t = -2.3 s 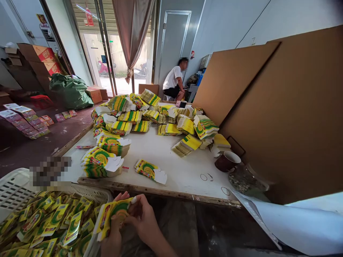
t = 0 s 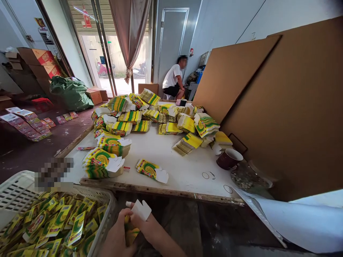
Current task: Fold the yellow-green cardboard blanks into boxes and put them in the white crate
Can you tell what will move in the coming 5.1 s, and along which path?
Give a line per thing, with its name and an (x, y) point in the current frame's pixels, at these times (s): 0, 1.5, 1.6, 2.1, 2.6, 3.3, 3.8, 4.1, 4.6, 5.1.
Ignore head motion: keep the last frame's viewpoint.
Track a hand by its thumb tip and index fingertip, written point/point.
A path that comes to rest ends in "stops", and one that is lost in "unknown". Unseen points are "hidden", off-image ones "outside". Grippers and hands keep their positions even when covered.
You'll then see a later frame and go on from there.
yellow-green cardboard box blank: (133, 223) (127, 226) (126, 224) (102, 219) (76, 211) stops
yellow-green cardboard box blank: (150, 168) (150, 168) (150, 168) (150, 168) (147, 169) (148, 168) (117, 212) (98, 223) (126, 210) (118, 216)
left hand: (136, 233)/(133, 213) (129, 236)/(127, 217) (129, 235)/(127, 216) (103, 229)/(97, 214) (104, 231)/(100, 219) (115, 231)/(116, 217) (106, 211)/(120, 199) (97, 209)/(104, 210) (117, 208)/(122, 201) (111, 214)/(113, 211)

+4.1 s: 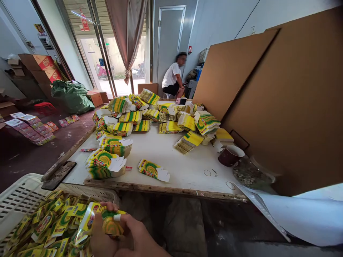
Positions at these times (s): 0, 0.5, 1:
yellow-green cardboard box blank: (102, 221) (129, 208) (121, 214)
left hand: (101, 208)/(108, 209) (120, 207)/(125, 200) (115, 212)/(117, 209)
right hand: outside/(113, 224) (130, 227)/(134, 214) (128, 222)/(129, 220)

